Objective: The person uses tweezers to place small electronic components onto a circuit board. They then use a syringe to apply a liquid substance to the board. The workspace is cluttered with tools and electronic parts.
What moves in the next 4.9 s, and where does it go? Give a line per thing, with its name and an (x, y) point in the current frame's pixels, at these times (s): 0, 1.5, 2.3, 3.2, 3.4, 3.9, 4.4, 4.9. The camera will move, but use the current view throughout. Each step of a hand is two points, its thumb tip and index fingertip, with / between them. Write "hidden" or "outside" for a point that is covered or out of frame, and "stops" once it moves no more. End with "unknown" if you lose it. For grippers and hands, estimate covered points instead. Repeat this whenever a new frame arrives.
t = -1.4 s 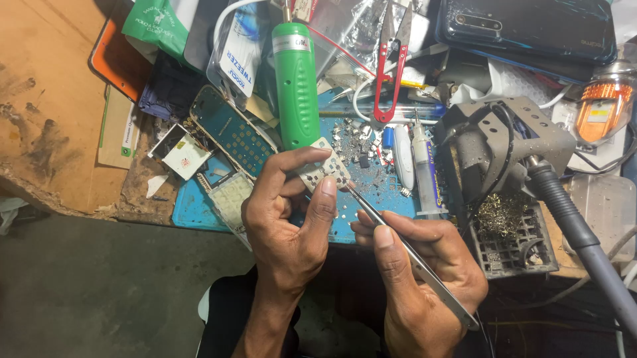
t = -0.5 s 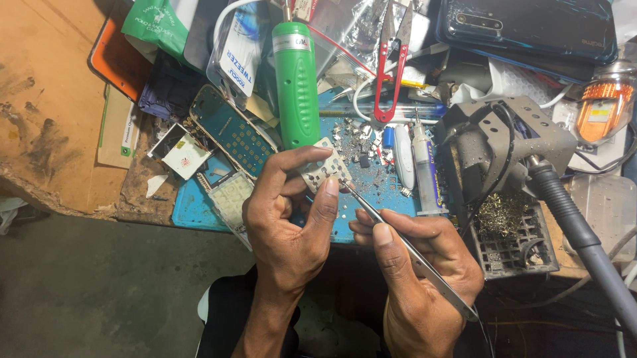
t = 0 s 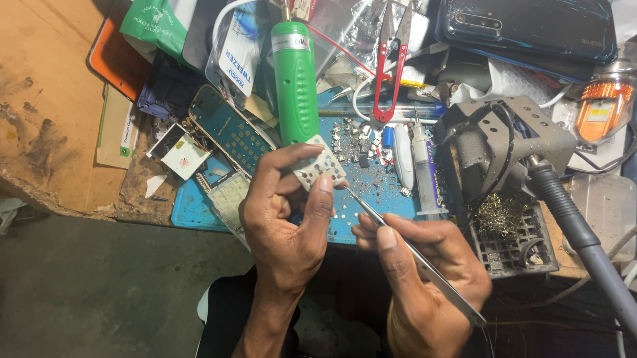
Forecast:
metal tweezers: (417, 258) (403, 261) (403, 249) (407, 249) (428, 266) (407, 276) stops
left hand: (328, 178)/(316, 148) (305, 170)/(315, 141) (320, 175)/(296, 129) (314, 171)/(291, 129) (304, 168)/(284, 131) (309, 171)/(285, 131) stops
right hand: (388, 233)/(391, 222) (373, 240)/(378, 226) (373, 233)/(378, 216) (378, 229)/(380, 216) (391, 240)/(393, 231) (370, 249)/(374, 235) stops

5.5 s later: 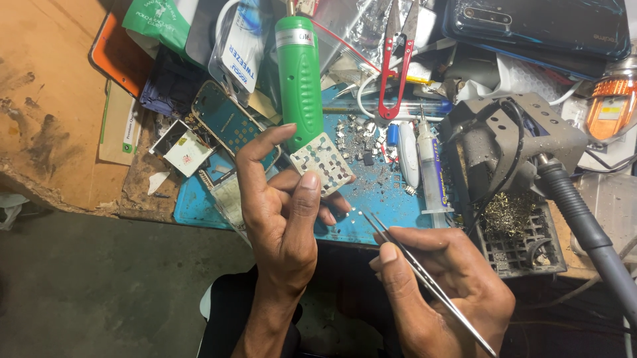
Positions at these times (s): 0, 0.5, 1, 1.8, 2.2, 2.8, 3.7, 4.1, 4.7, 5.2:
metal tweezers: (430, 283) (405, 256) (407, 239) (426, 255) (439, 267) (440, 274) (447, 305) (442, 304) (440, 301) (432, 277)
small white perforated keypad sheet: (322, 165) (330, 167) (348, 177) (365, 184) (368, 198) (371, 174) (328, 117) stops
left hand: (309, 172)/(286, 127) (318, 174)/(320, 136) (326, 192)/(325, 147) (323, 186)/(319, 178) (345, 203)/(312, 159) (366, 241)/(340, 175) (353, 240)/(297, 130) (351, 240)/(296, 131) (356, 238)/(297, 132) (316, 236)/(296, 130)
right hand: (389, 251)/(395, 238) (374, 238)/(380, 217) (387, 225)/(388, 207) (403, 237)/(409, 218) (420, 249)/(418, 236) (414, 251)/(424, 227) (416, 296)/(419, 278) (412, 295)/(412, 276) (413, 294)/(415, 279) (392, 255)/(395, 245)

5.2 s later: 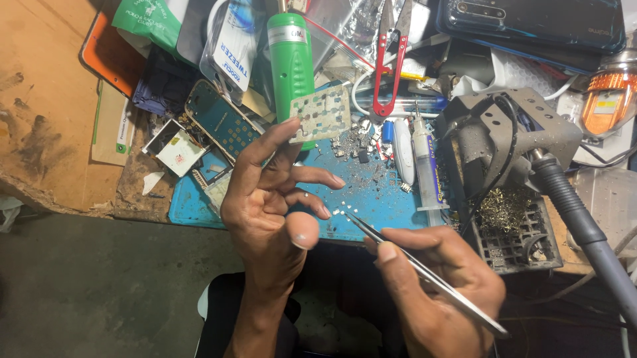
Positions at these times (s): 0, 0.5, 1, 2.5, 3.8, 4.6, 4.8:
metal tweezers: (426, 273) (411, 272) (424, 278) (438, 301) (449, 289) (414, 281) (422, 286)
small white perforated keypad sheet: (320, 113) (340, 126) (347, 134) (329, 114) (332, 132) (364, 175) (363, 174)
left hand: (305, 235)/(286, 128) (277, 209)/(304, 135) (283, 206)/(315, 142) (336, 235)/(297, 128) (310, 195)/(300, 136) (337, 184)/(341, 172) (338, 183)/(342, 170)
right hand: (386, 252)/(389, 242) (375, 248)/(379, 233) (389, 247)/(390, 237) (417, 293)/(417, 274) (416, 259)/(417, 252) (376, 252)/(380, 232) (383, 254)/(388, 236)

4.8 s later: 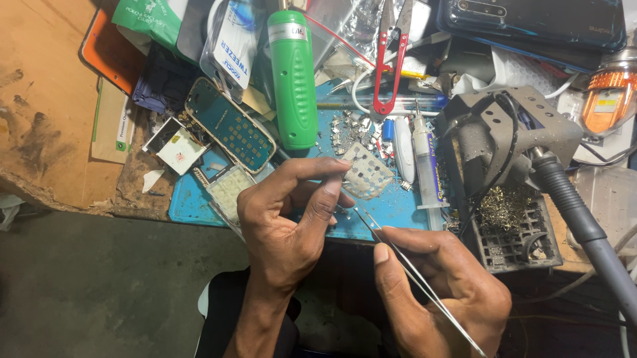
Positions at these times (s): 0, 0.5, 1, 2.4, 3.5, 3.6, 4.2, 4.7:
metal tweezers: (422, 283) (461, 283) (420, 250) (423, 258) (422, 257) (422, 256) (423, 254) (435, 263)
small white perforated keypad sheet: (363, 171) (354, 171) (360, 194) (338, 187) (337, 191) (337, 191) (339, 192) (325, 176)
left hand: (338, 180)/(343, 167) (323, 178)/(313, 149) (336, 185)/(339, 164) (337, 187)/(362, 176) (338, 185)/(359, 188) (339, 184)/(358, 191) (343, 186)/(361, 189) (327, 174)/(350, 166)
right hand: (383, 252)/(388, 234) (430, 239)/(436, 224) (376, 218)/(389, 201) (387, 229)/(398, 221) (388, 230)/(397, 222) (387, 231)/(395, 223) (386, 229)/(393, 221) (396, 234)/(404, 226)

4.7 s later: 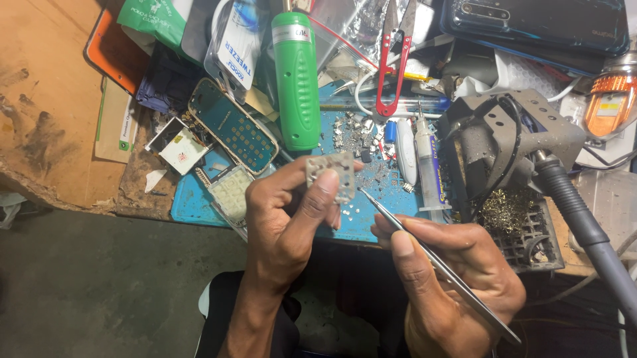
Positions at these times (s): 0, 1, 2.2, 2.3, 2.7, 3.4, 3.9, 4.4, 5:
metal tweezers: (440, 266) (420, 276) (423, 275) (423, 274) (428, 279) stops
small white perforated keypad sheet: (330, 177) (314, 169) (307, 169) (307, 171) (309, 170) (290, 163) stops
left hand: (333, 175)/(355, 167) (311, 167)/(335, 160) (304, 166)/(331, 163) (304, 166)/(331, 163) (306, 165)/(333, 164) (283, 159)/(316, 154) stops
right hand: (401, 235)/(409, 228) (378, 248)/(384, 235) (383, 245)/(389, 237) stops

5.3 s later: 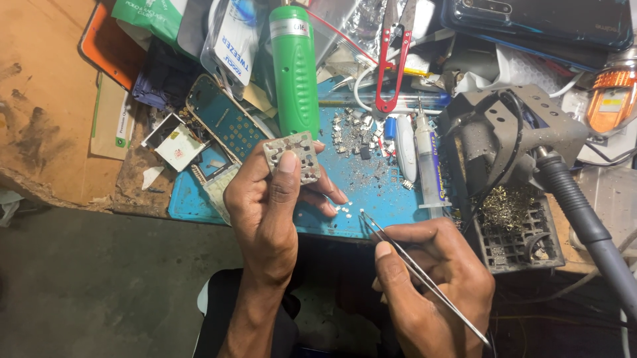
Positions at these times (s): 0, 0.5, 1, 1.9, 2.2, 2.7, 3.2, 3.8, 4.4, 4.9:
metal tweezers: (424, 277) (430, 289) (431, 287) (437, 267) (437, 265) (446, 270) (448, 269) (465, 274) (470, 278) (473, 279)
small white perforated keypad sheet: (292, 160) (294, 162) (298, 162) (307, 164) (309, 162) (321, 158) (325, 157) (323, 156) (321, 153) (328, 155)
left hand: (286, 156)/(316, 148) (289, 157)/(318, 149) (293, 157)/(322, 151) (302, 162)/(330, 155) (328, 178)/(332, 153) (365, 202)/(346, 143) (366, 204)/(347, 145) (361, 202)/(344, 147) (358, 201)/(336, 138) (358, 204)/(343, 144)
right hand: (382, 247)/(388, 237) (386, 255)/(390, 239) (385, 252)/(389, 234) (401, 247)/(394, 232) (405, 247)/(396, 230) (414, 247)/(404, 229) (417, 247)/(404, 229) (435, 246)/(424, 225) (439, 248)/(430, 225) (442, 248)/(435, 222)

